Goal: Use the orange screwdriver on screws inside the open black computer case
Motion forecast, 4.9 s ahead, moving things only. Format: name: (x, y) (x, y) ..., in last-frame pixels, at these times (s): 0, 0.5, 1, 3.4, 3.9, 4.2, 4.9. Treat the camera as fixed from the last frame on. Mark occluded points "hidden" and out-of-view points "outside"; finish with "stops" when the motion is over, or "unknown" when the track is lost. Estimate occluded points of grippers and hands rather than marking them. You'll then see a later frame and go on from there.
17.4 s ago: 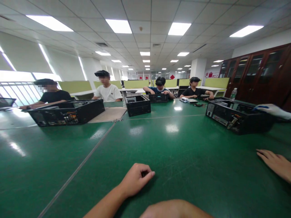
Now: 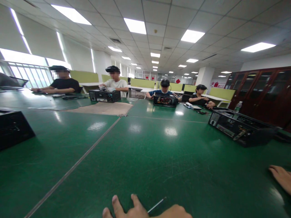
orange screwdriver: (154, 207) (154, 207) hidden (181, 149) (176, 154) (175, 156) (176, 158)
black CPU cooling fan: hidden hidden hidden (163, 161) (168, 156) (168, 157) (169, 160)

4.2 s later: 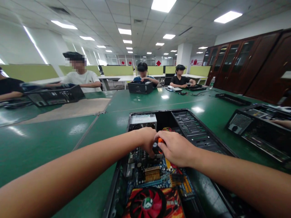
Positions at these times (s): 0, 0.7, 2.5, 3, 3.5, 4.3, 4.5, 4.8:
orange screwdriver: (160, 141) (161, 143) hidden hidden (140, 171) (137, 173) stops
open black computer case with red graphics card fan: (167, 167) (167, 167) (172, 197) outside outside stops
black CPU cooling fan: (153, 145) (154, 148) hidden (36, 168) hidden hidden hidden hidden

